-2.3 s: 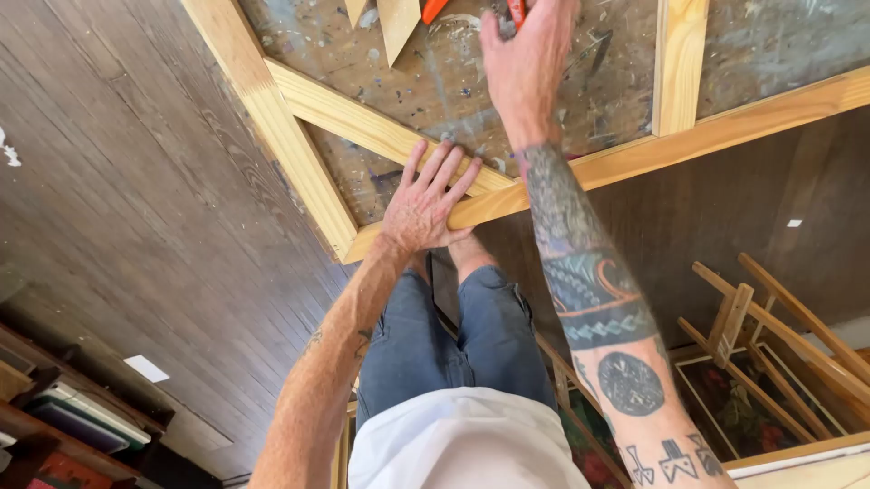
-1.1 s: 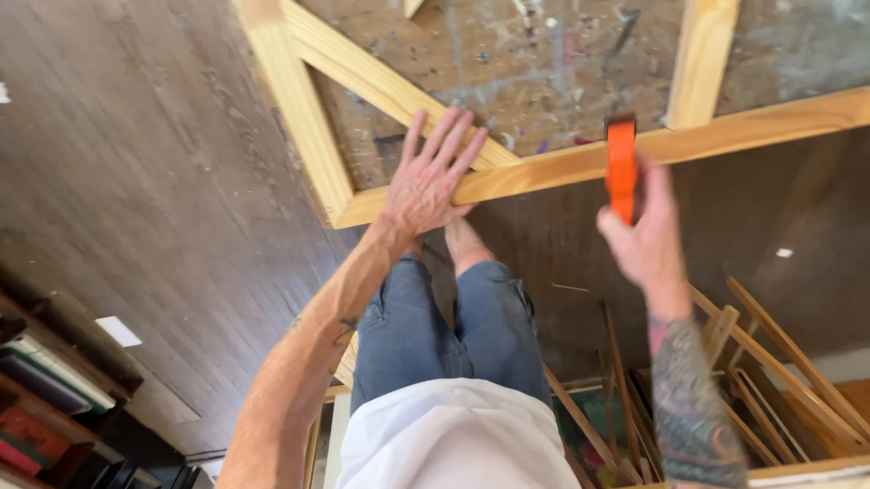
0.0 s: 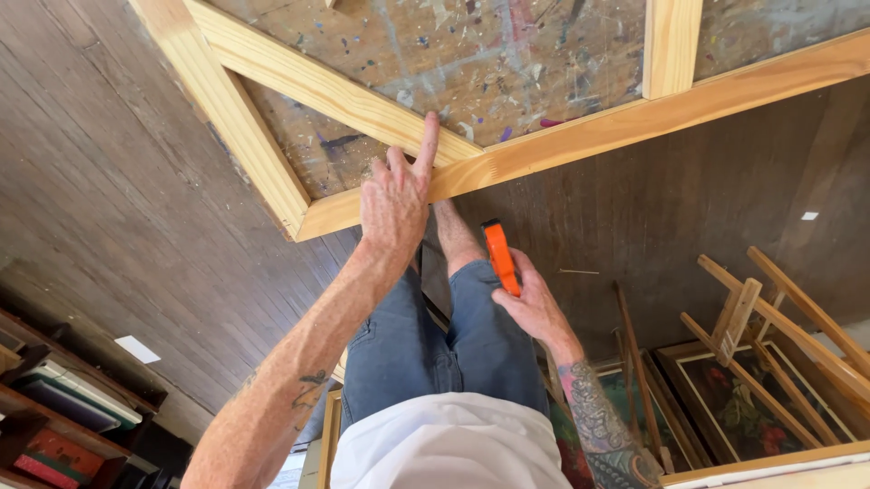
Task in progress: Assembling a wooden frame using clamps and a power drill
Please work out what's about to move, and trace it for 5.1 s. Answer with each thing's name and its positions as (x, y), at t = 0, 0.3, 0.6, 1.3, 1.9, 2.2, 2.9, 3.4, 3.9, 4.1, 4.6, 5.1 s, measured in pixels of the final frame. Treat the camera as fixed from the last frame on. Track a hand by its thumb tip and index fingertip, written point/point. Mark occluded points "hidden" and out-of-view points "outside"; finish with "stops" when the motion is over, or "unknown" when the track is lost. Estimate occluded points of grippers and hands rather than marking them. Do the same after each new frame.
orange spring clamp: (500, 257) (504, 252) (491, 247) (477, 223) (472, 198) (473, 198) (474, 201) (468, 216) stops
left hand: (408, 192)/(432, 119) (408, 195)/(432, 117) (413, 203)/(432, 120) (411, 211)/(435, 124) (413, 213)/(436, 125) (414, 207)/(437, 125) (451, 197)/(453, 142) (436, 180)/(448, 139) (436, 183)/(454, 157) (435, 182)/(456, 159) (445, 187)/(460, 153) (369, 110)/(397, 62)
right hand: (496, 298)/(498, 254) (496, 294)/(499, 256) (485, 280)/(488, 244) (465, 243)/(475, 239) (460, 219)/(475, 221) (459, 218)/(477, 219) (457, 229)/(474, 210) (480, 175)/(477, 141) (477, 169)/(478, 169) (477, 169)/(479, 168) (485, 162)/(484, 164) outside

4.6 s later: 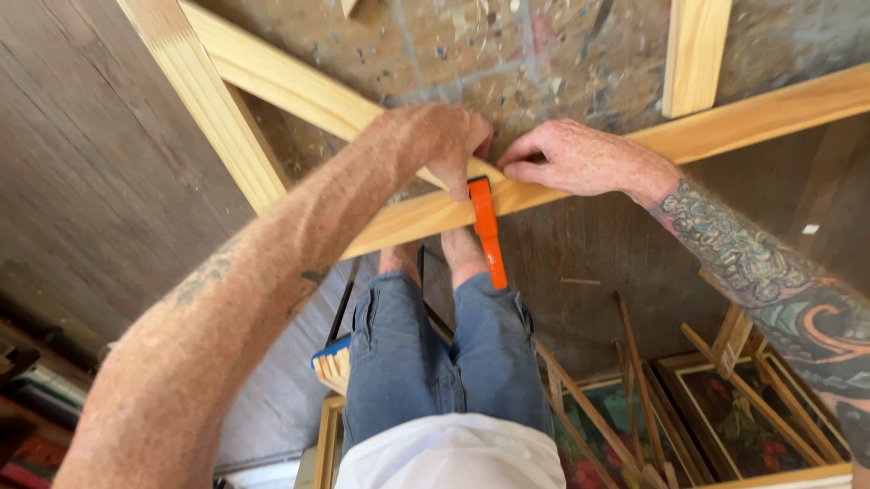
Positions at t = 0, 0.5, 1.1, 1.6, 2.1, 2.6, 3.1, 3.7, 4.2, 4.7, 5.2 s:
orange spring clamp: hidden outside (209, 334) (273, 414) (194, 394) (99, 370) (3, 208) (343, 224) (338, 200) (340, 176) (339, 179)
large wooden frame: (639, 145) (639, 145) (639, 145) (639, 145) (639, 145) (639, 145) (639, 145) (639, 145) outside outside outside
mitred wooden brace: (330, 103) (327, 80) stops
left hand: (463, 198)/(478, 162) (389, 117)/(420, 67) (198, 18)/(195, 28) (175, 21)/(200, 9) outside (195, 8)/(199, 7) outside outside outside outside outside
right hand: (507, 173)/(504, 175) outside (197, 336)/(252, 248) (268, 416)/(280, 390) unknown

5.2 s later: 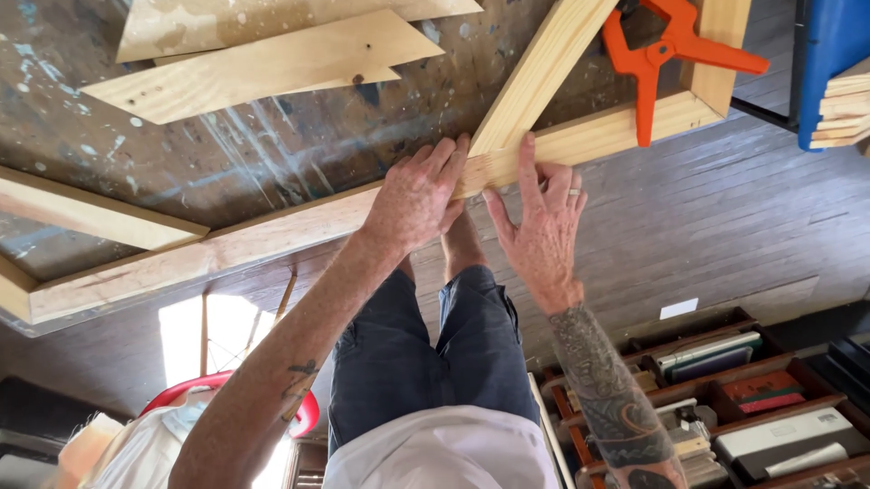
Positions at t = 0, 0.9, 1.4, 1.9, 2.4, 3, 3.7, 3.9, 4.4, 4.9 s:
large wooden frame: (292, 227) (297, 227) (298, 228) (294, 227) (297, 234) (299, 228) (314, 229) (314, 230) (316, 227) (308, 223)
mitred wooden brace: (551, 57) (551, 57) (551, 57) (551, 57) (551, 57) (551, 57) (571, 45) stops
left hand: (458, 207)/(468, 140) (461, 204)/(469, 142) (462, 205)/(468, 151) (463, 207)/(470, 149) (464, 205)/(469, 152) (477, 167)/(469, 154) (483, 205)/(469, 154) (481, 205)/(469, 150) (477, 203)/(470, 150) (474, 200)/(465, 147)
right hand: (487, 192)/(527, 140) (496, 188)/(498, 148) (491, 197)/(472, 164) (474, 200)/(479, 153) (481, 217)/(476, 169) (564, 141)/(620, 59) (535, 131)/(550, 118) (536, 129)/(550, 120) (538, 126)/(552, 120) (585, 107)/(625, 68)

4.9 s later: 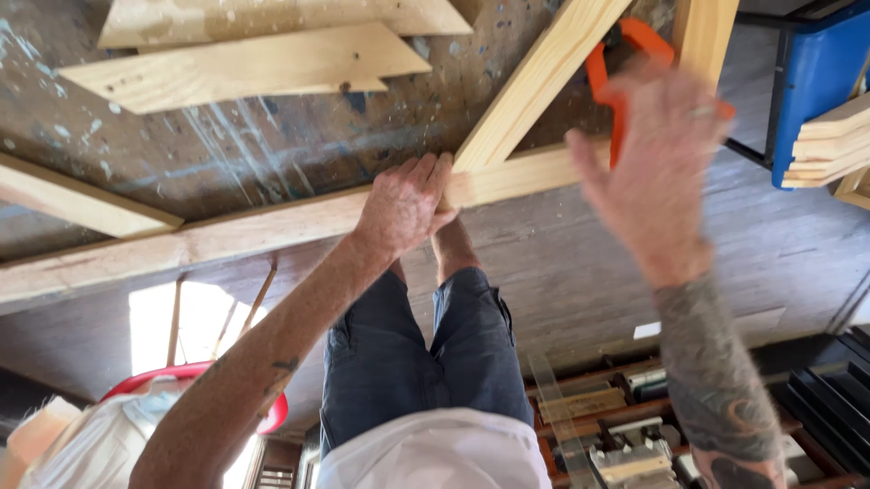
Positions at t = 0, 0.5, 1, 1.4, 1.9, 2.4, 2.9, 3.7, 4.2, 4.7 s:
orange spring clamp: (628, 77) (662, 201) (519, 395) (519, 305) (582, 254) (691, 79) (649, 68) stops
left hand: (451, 213)/(445, 162) (449, 214)/(442, 164) (453, 217)/(448, 166) (452, 219)/(447, 171) (451, 223)/(447, 172) (456, 216)/(444, 165) (454, 221)/(450, 167) (465, 210)/(453, 171) (465, 211)/(455, 173) (464, 190)/(453, 179)
right hand: (560, 135)/(600, 102) (637, 259)/(675, 193) (502, 417)/(520, 401) (497, 335)/(518, 325) (550, 269)/(578, 252) (631, 109)/(735, 79) (469, 211)/(508, 157) (481, 202)/(461, 173) (468, 221)/(450, 168) (475, 223)/(456, 171)

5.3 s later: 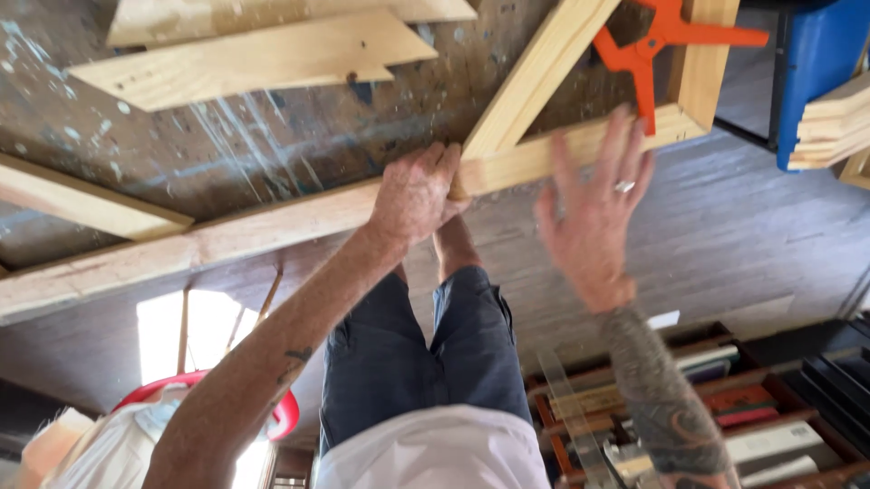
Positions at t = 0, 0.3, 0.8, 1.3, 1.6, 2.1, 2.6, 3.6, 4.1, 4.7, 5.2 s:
orange spring clamp: (647, 48) (647, 48) (647, 48) (647, 48) (647, 48) (647, 48) (647, 48) (524, 347) (544, 327) (504, 193) (503, 189)
mitred wooden brace: (546, 60) (546, 60) (552, 57) (556, 50) (557, 38) (569, 26) stops
right hand: (548, 189)/(548, 133) (533, 171)/(560, 134) (514, 155)/(533, 137) (486, 176)/(455, 125) (486, 160)/(452, 138) (481, 158)/(455, 143) (601, 100)/(601, 92) (529, 361)/(533, 328) (521, 342)/(536, 336) (476, 216)/(499, 227) (479, 211)/(499, 219)

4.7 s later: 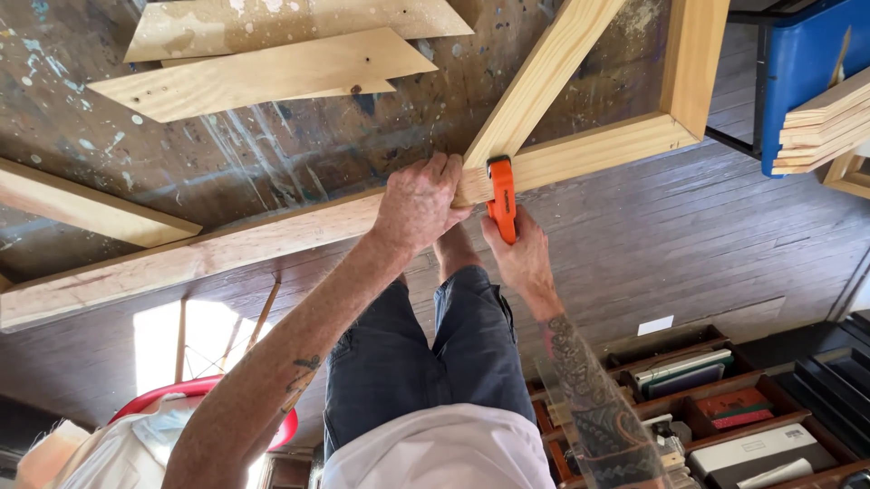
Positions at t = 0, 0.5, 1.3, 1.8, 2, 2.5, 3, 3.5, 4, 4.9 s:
orange spring clamp: (502, 198) (501, 194) (497, 193) (499, 196) (505, 208) (510, 214) stops
left hand: (466, 209)/(453, 171) (467, 209)/(453, 171) (481, 176)/(455, 165) (478, 169)/(462, 165) (478, 171)/(463, 167) (427, 41)/(433, 54) outside unknown
right hand: (475, 221)/(497, 231) (478, 216)/(497, 223) (477, 222)/(494, 208) (480, 221)/(495, 206) (506, 239)/(515, 213) (783, 199)/(786, 223) outside unknown

